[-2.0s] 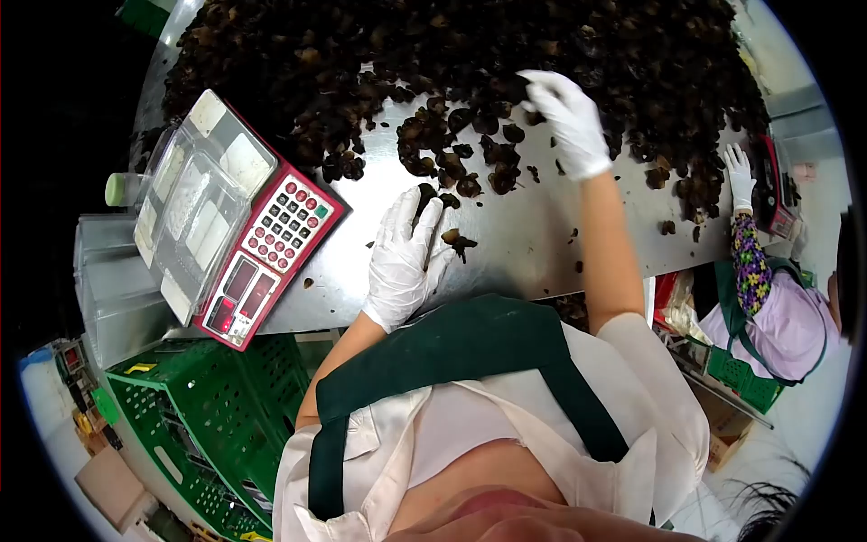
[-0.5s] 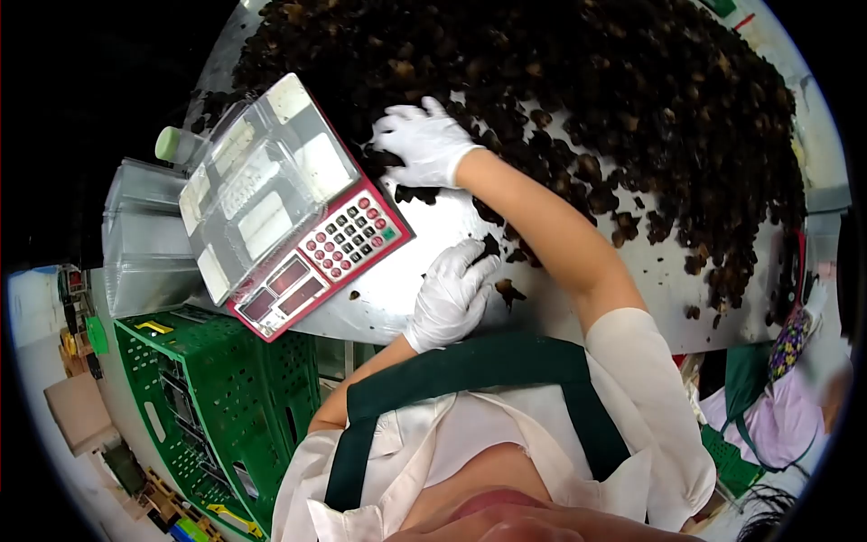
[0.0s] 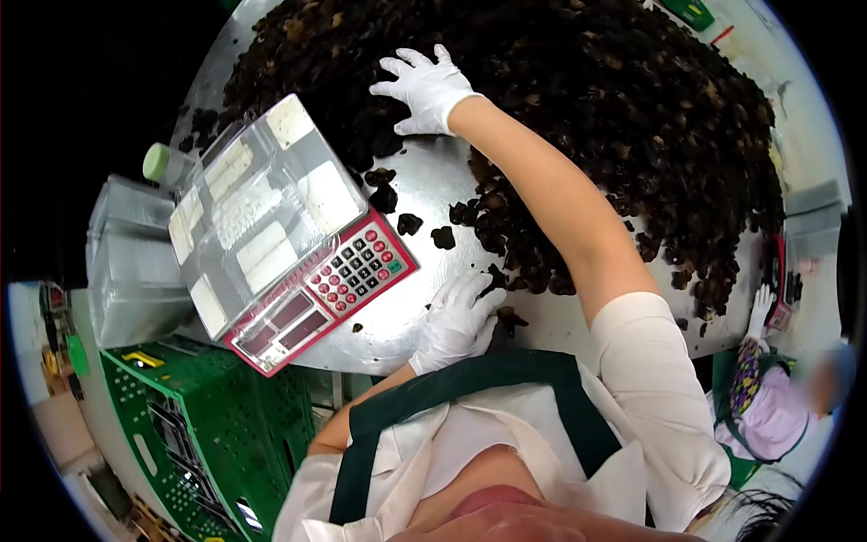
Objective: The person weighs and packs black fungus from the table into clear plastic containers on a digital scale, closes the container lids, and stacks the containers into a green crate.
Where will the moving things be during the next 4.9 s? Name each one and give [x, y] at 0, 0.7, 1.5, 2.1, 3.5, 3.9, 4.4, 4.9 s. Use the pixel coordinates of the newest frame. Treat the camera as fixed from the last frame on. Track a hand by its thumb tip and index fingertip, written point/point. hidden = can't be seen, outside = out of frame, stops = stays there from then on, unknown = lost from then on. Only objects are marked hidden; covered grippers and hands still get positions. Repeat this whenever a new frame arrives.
clear plastic clamshell container: [244, 207] [244, 207] [244, 207] [244, 207] [277, 195] [280, 197] stops
handful of black fungus: hidden hidden [547, 174] [572, 166] [293, 221] [295, 204] stops
left hand: [491, 320]/[502, 294] [491, 317]/[505, 296] [490, 323]/[501, 298] [243, 296]/[239, 274] [243, 279]/[225, 279] [249, 288]/[228, 294] [396, 293]/[385, 272] [252, 196]/[242, 175]
right hand: [403, 123]/[384, 84] [572, 245]/[597, 189] [531, 174]/[534, 154] [584, 134]/[557, 123] [252, 227]/[251, 215] [246, 187]/[260, 168] [561, 283]/[549, 271] [601, 312]/[622, 253]

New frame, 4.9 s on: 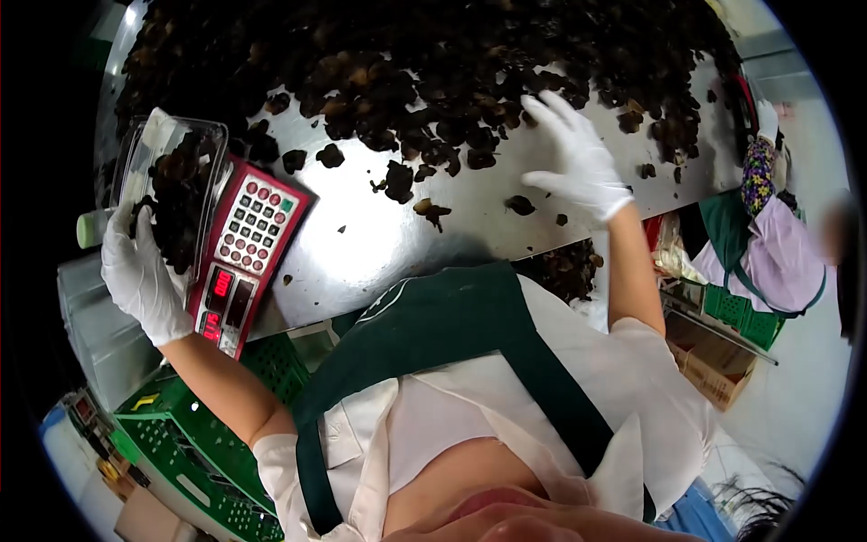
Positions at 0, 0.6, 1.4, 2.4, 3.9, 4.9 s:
handful of black fungus: hidden [465, 110] [383, 33] [163, 203] [163, 203] hidden
left hand: [142, 212]/[129, 200] [189, 242]/[151, 215] [181, 278]/[154, 261] [99, 329]/[70, 333] [103, 221]/[85, 224] [173, 216]/[117, 170]
right hand: [533, 173]/[529, 99] [443, 105]/[442, 92] outside/[353, 12] [139, 164]/[135, 144] [156, 183]/[148, 171] [148, 188]/[157, 160]

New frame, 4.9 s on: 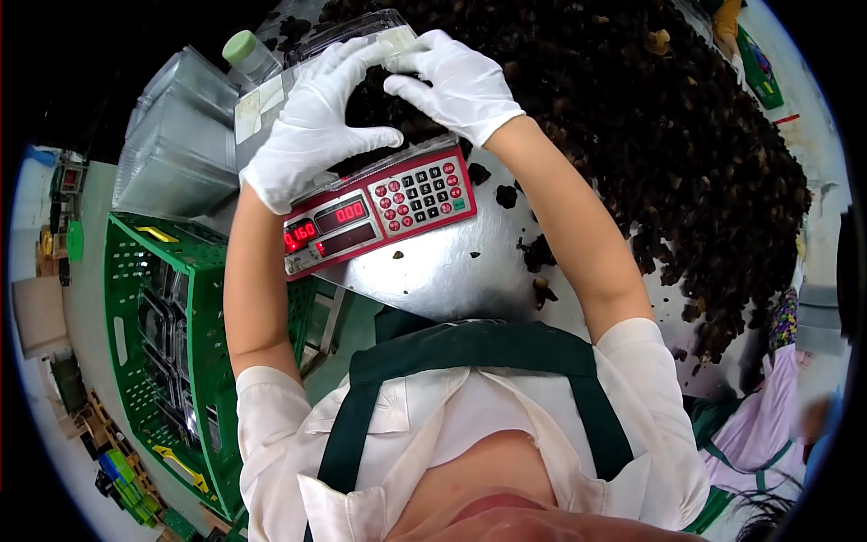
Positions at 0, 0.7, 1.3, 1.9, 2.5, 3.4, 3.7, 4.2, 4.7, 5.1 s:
clear plastic clamshell container: [379, 98] [379, 98] [379, 98] [379, 98] [379, 99] [379, 100] [359, 155] [192, 366] [198, 455] hidden
left hand: [391, 127]/[389, 41] [398, 103]/[415, 77] [375, 77]/[370, 63] [374, 82]/[376, 67] unknown
right hand: [390, 84]/[403, 70] [440, 136]/[450, 134] [412, 120]/[420, 102] [416, 99]/[418, 87] unknown

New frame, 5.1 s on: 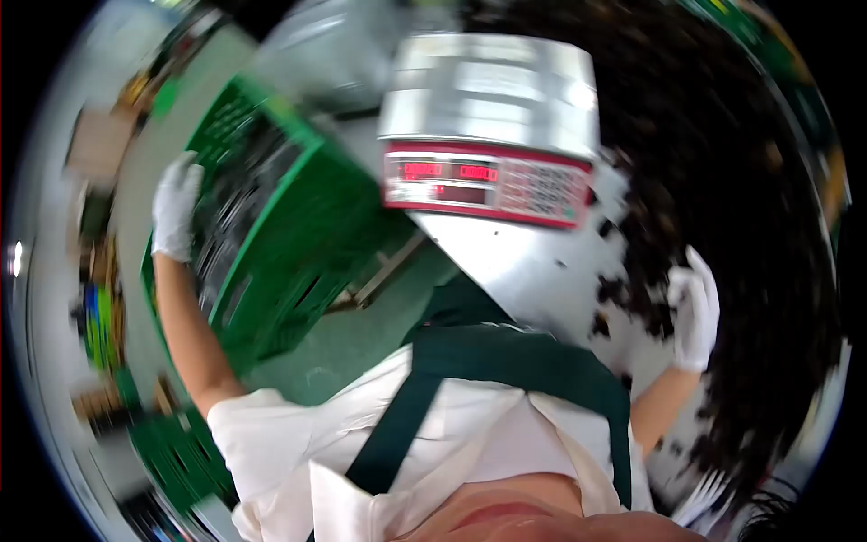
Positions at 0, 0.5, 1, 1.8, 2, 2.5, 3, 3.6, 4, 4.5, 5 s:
clear plastic clamshell container: hidden [356, 35] [465, 30] [529, 93] [507, 91] stops
left hand: [198, 173]/[194, 162] [310, 32]/[297, 40] [442, 104]/[458, 90] [560, 189]/[593, 169] [572, 240]/[607, 233] [592, 317]/[616, 317] [583, 329]/[603, 331] [587, 321]/[601, 322] [587, 320]/[600, 319] [686, 281]/[705, 261] [685, 270]/[698, 262]
right hand: [692, 276]/[688, 251] [694, 374]/[699, 363] [675, 315]/[686, 305] [673, 394]/[681, 386] [667, 341]/[674, 328] [650, 437]/[658, 431] [660, 308]/[667, 299] [688, 264]/[695, 259] [694, 235]/[712, 217] [705, 288]/[719, 280] [737, 331]/[742, 311]

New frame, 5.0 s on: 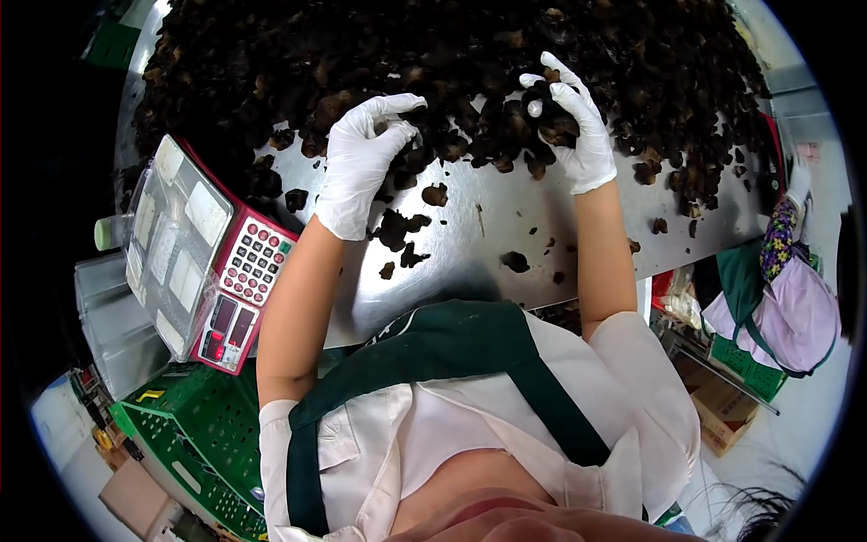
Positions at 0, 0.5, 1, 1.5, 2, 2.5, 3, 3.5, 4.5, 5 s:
clear plastic clamshell container: [165, 252] [165, 252] [165, 252] [165, 252] [165, 235] [180, 234] [180, 233] [175, 236] [165, 243] [165, 243]
handful of black fungus: hidden hidden [515, 96] [378, 88] [172, 264] [182, 247] [182, 247] [182, 247] hidden hidden
handful of black fungus: hidden hidden hidden hidden hidden hidden [415, 52] [312, 94] [109, 317] [126, 321]
left hand: [414, 128]/[419, 101] [515, 273]/[532, 246] [249, 324]/[241, 305] [191, 336]/[187, 313] [194, 320]/[192, 302] [196, 316]/[192, 296] [194, 313]/[191, 294] [185, 321]/[173, 304] [128, 276]/[116, 279] [157, 288]/[139, 283]
right hand: [554, 86]/[540, 58] [509, 121]/[517, 78] [492, 87]/[487, 81] [336, 46]/[304, 78] [163, 314]/[158, 272] [405, 94]/[403, 44] [395, 30]/[397, 29] [322, 36]/[274, 54] [105, 260]/[112, 253] [135, 286]/[128, 254]

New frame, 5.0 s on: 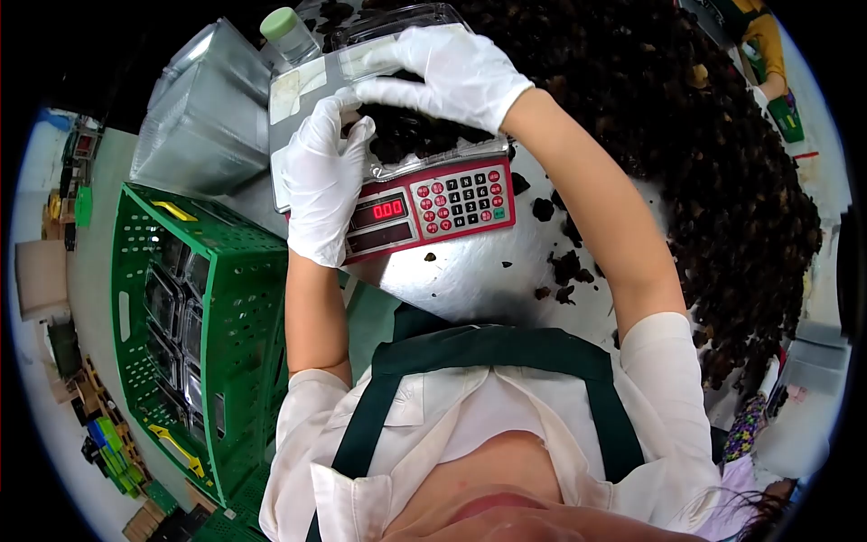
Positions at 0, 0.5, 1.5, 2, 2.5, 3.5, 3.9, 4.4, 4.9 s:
clear plastic clamshell container: [417, 108] [417, 108] [417, 108] [417, 108] [417, 108] [417, 108] [417, 108] [436, 99] [431, 106]
left hand: [366, 125]/[357, 98] [356, 133]/[347, 112] [495, 186]/[511, 161] [435, 136]/[432, 103] [507, 79]/[517, 54] [355, 28]/[329, 12] [351, 33]/[338, 16] [343, 37]/[335, 34] [345, 107]/[347, 62]
right hand: [367, 97]/[373, 64] [394, 43]/[392, 51] [627, 157]/[615, 155] [492, 112]/[503, 123] [540, 59]/[509, 80] [509, 98]/[506, 68] [519, 70]/[511, 77] [588, 137]/[570, 115] [553, 69]/[540, 125]

